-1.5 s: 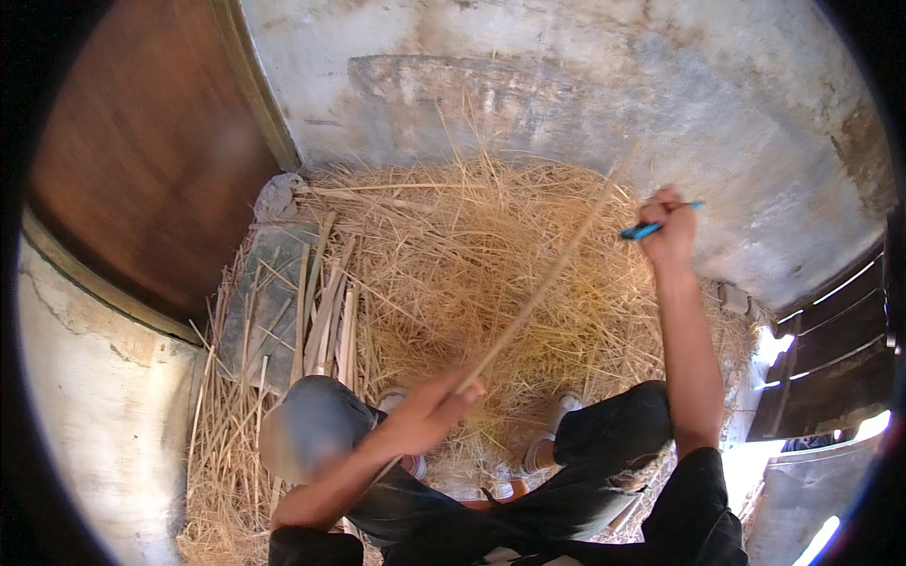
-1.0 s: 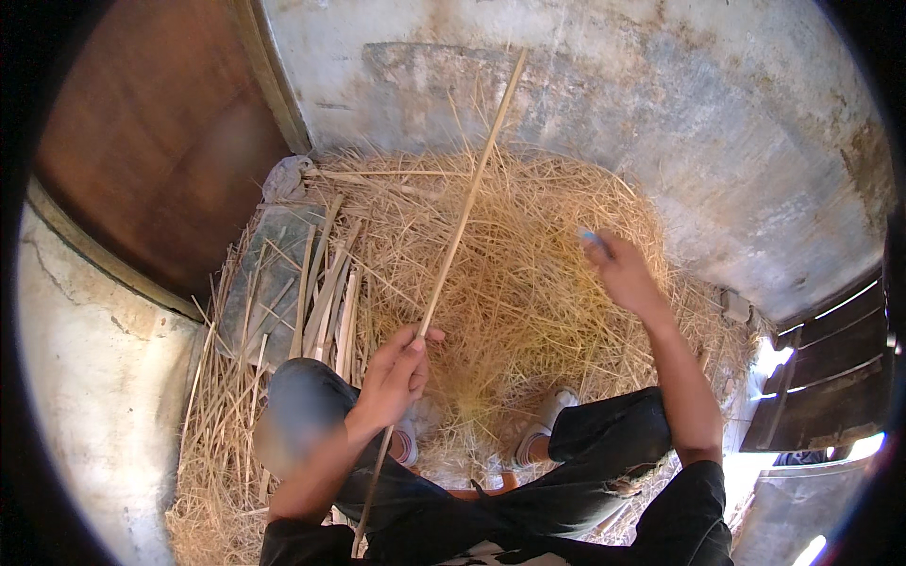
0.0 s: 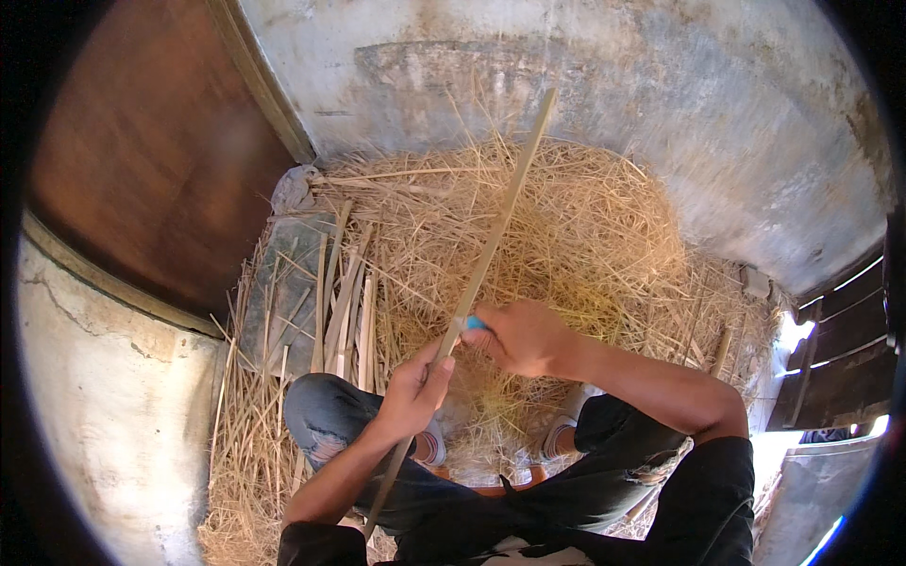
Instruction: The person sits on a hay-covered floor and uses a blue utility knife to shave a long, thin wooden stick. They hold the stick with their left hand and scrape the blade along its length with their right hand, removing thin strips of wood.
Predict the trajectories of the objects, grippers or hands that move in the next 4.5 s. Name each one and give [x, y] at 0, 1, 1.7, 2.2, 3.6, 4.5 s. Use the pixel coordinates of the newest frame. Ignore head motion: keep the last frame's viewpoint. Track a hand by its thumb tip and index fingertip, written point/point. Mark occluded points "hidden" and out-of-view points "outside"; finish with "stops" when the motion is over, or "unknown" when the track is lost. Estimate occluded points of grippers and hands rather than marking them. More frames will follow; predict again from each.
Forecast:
long thin wooden stick: [464, 307] [480, 308] [495, 315] [501, 323] [527, 298] [546, 298]
blue utility knife: [481, 325] [553, 261] [569, 243] [590, 250] [615, 209] [633, 208]
left hand: [451, 367]/[457, 339] [456, 368]/[467, 348] [463, 375]/[474, 353] [466, 380]/[481, 360] [471, 391]/[478, 350] [478, 395]/[486, 356]
right hand: [470, 336]/[481, 320] [525, 272]/[538, 255] [541, 240]/[544, 241] [566, 228]/[569, 233] [602, 203]/[600, 215] [627, 201]/[627, 217]

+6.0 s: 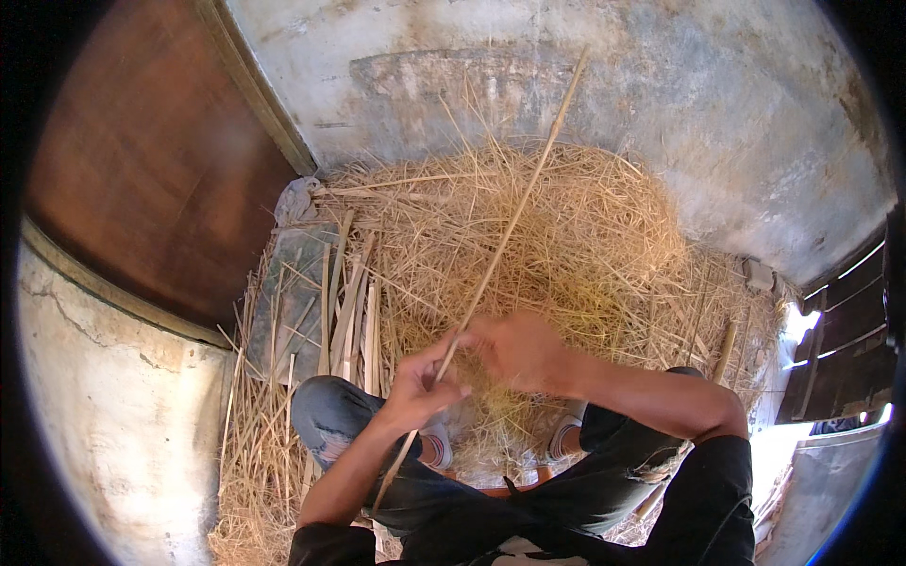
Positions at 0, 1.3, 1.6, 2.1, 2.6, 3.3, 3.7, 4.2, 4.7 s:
long thin wooden stick: [488, 276] [519, 290] [549, 269] [542, 275] [527, 274] [500, 280] [492, 282] [488, 282] [498, 280]
blue utility knife: [481, 340] [599, 199] [610, 191] [629, 178] [597, 185] [538, 254] [522, 279] [502, 310] [494, 357]
left hand: [468, 392]/[463, 327] [471, 389]/[469, 346] [475, 402]/[477, 349] [468, 402]/[472, 356] [464, 392]/[465, 350] [462, 380]/[461, 335] [461, 378]/[460, 336] [461, 371]/[457, 329] [452, 372]/[460, 335]
right hand: [473, 341]/[475, 336] [598, 202]/[592, 197] [533, 264]/[530, 256] [629, 174]/[628, 193] [595, 182]/[590, 190] [533, 248]/[532, 248] [518, 265]/[526, 270] [483, 314]/[502, 323] [475, 375]/[510, 374]

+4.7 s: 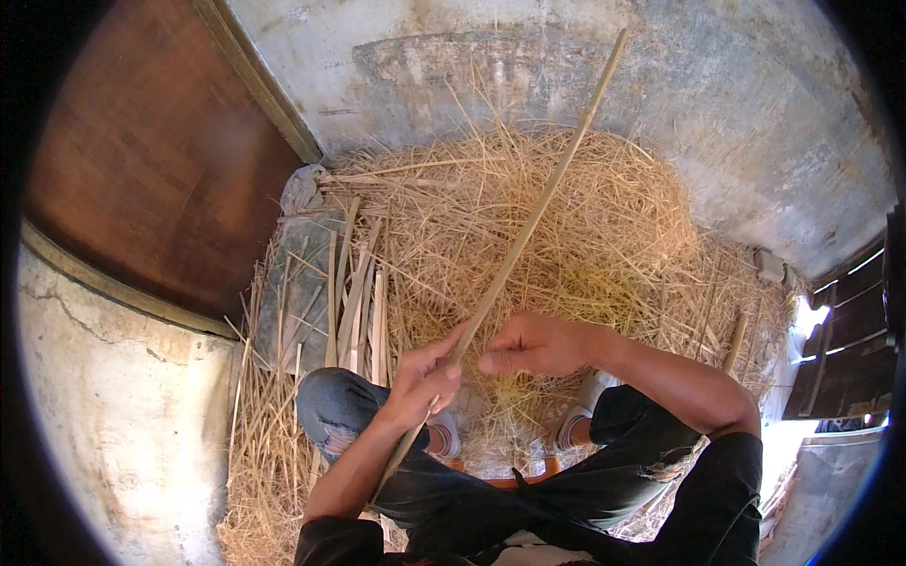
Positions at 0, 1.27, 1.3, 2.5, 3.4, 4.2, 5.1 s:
long thin wooden stick: [507, 269] [523, 288] [524, 288] [517, 286] [500, 267] [512, 274] [509, 266]
blue utility knife: [503, 350] [597, 220] [599, 218] hidden [471, 352] [560, 227] [487, 323]
left hand: [459, 365]/[467, 325] [464, 364]/[490, 347] [466, 365]/[491, 348] [457, 364]/[485, 347] [465, 391]/[475, 325] [464, 388]/[485, 337] [462, 378]/[478, 327]
right hand: [482, 368]/[519, 367] [592, 219]/[604, 237] [591, 218]/[603, 238] [557, 239]/[560, 244] [469, 359]/[489, 346] [550, 227]/[559, 243] [494, 318]/[492, 315]

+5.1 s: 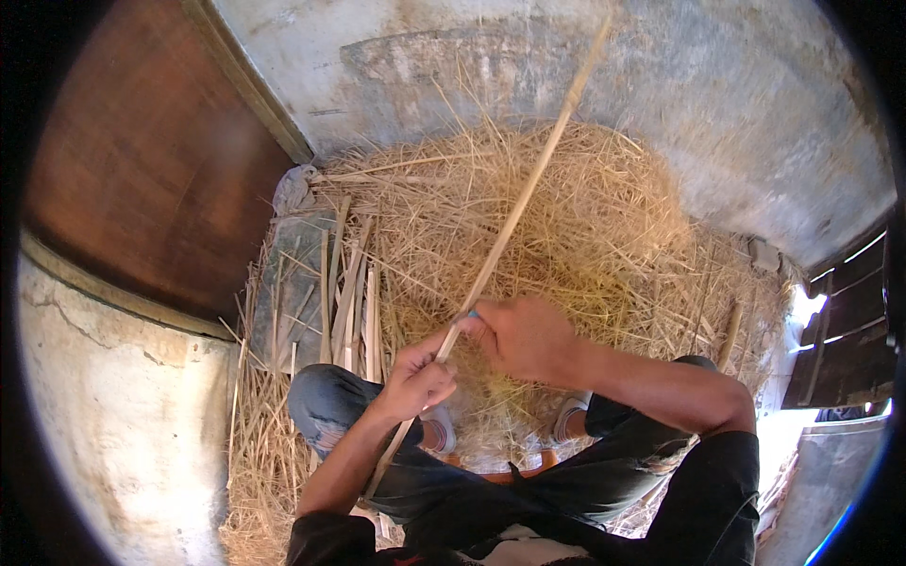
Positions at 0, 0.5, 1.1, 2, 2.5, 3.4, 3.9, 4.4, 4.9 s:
long thin wooden stick: [494, 258] [490, 254] [436, 249] [436, 347] [421, 302] [451, 321] [455, 317] [465, 303] [476, 311]
blue utility knife: [473, 314] [480, 290] [490, 318] [533, 331] [565, 226] [469, 329] [495, 269] [521, 228] [570, 180]
left hand: [450, 370]/[465, 319] [450, 372]/[461, 316] [400, 324]/[432, 287] [392, 356]/[385, 327] [415, 339]/[432, 349] [440, 347]/[451, 357] [444, 346]/[454, 356] [457, 325]/[467, 330] [464, 345]/[472, 351]
right hand: [479, 309]/[477, 306] [480, 301]/[493, 293] [461, 343]/[477, 324] [534, 347]/[523, 330] [546, 244]/[550, 223] [467, 325]/[485, 316] [482, 286]/[501, 276] [507, 239]/[520, 227] [553, 183]/[570, 189]

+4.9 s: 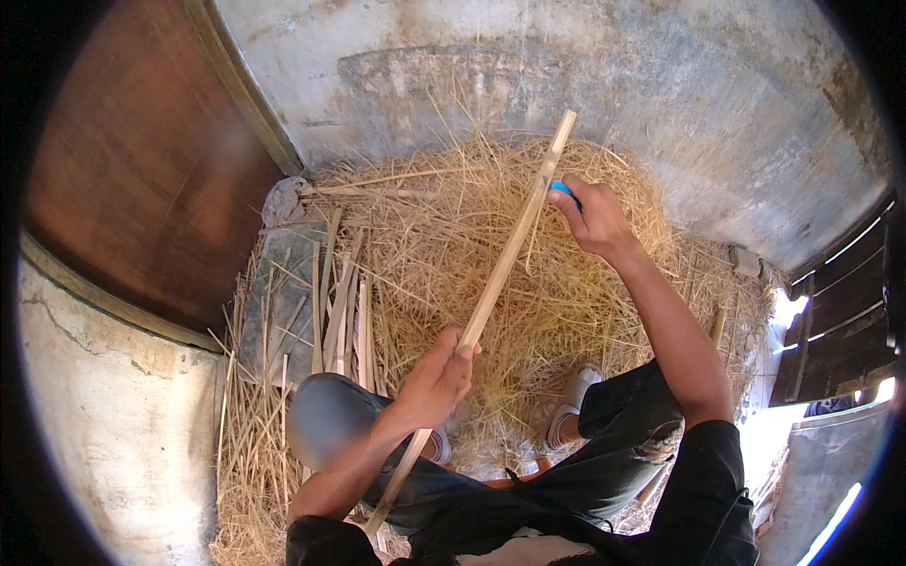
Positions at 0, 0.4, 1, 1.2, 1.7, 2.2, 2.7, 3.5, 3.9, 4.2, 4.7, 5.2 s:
long thin wooden stick: [480, 317] [478, 319] [484, 328] [480, 327] [464, 322] [473, 330] [464, 329] [461, 337] [467, 339] [463, 336] [481, 338] [477, 328]
blue utility knife: [566, 192] [572, 194] [586, 200] [606, 215] [499, 286] [545, 224] [513, 264] [504, 277] [543, 239] [563, 245] [571, 215] [620, 192]
left hand: [470, 350]/[477, 356] [449, 367]/[462, 381] [460, 375]/[467, 390] [462, 376]/[460, 394] [458, 359]/[475, 352] [455, 374]/[469, 371] [455, 364]/[465, 360] [450, 376]/[458, 375] [455, 375]/[463, 378] [451, 372]/[462, 374] [462, 380]/[472, 381] [462, 372]/[474, 377]
right hand: [551, 196]/[566, 201] [555, 198]/[574, 201] [554, 197]/[558, 194] [581, 180]/[577, 196] [503, 291]/[513, 291] [535, 229]/[544, 232] [501, 274]/[513, 270] [509, 275]/[525, 274] [533, 244]/[551, 247] [542, 255]/[547, 240] [550, 218]/[550, 218] [596, 179]/[595, 186]

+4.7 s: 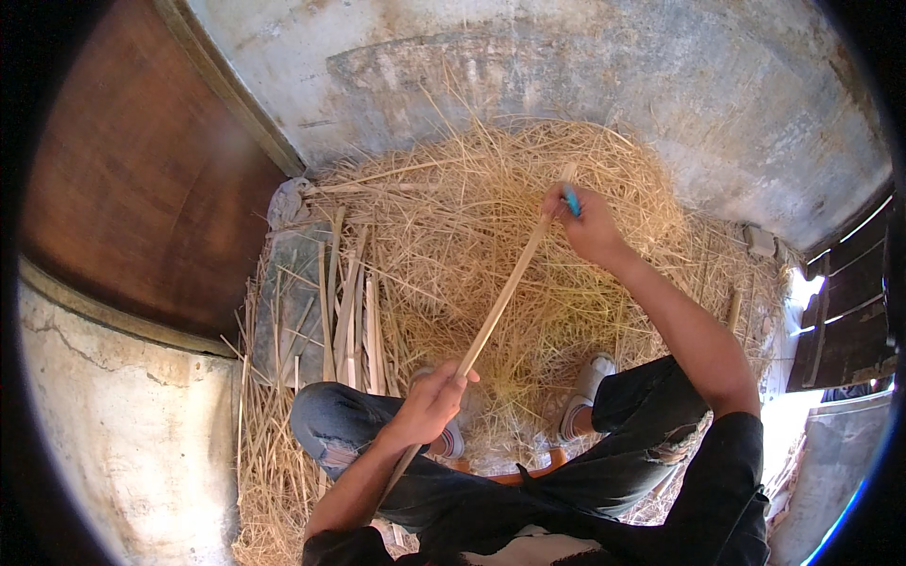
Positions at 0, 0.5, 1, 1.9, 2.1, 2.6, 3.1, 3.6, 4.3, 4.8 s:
long thin wooden stick: [483, 335] [477, 326] [468, 325] [479, 334] [480, 335] [480, 335] [484, 336] [488, 332] [453, 344] [456, 346]
blue utility knife: [572, 202] [623, 176] [477, 345] [553, 217] [555, 219] [574, 219] [589, 199] [588, 220] [503, 298] [512, 263]
left hand: [464, 379]/[475, 379] [463, 372]/[476, 377] [458, 363]/[480, 367] [464, 377]/[482, 381] [463, 381]/[482, 382] [463, 382]/[481, 382] [469, 385]/[481, 380] [478, 386]/[484, 370] [462, 358]/[465, 330] [462, 359]/[462, 333]
right hand: [550, 207]/[550, 206] [596, 163]/[596, 170] [472, 352]/[492, 342] [544, 220]/[554, 228] [545, 223]/[558, 222] [552, 225]/[556, 202] [564, 208]/[576, 183] [554, 207]/[568, 185] [494, 313]/[511, 299] [499, 276]/[519, 270]

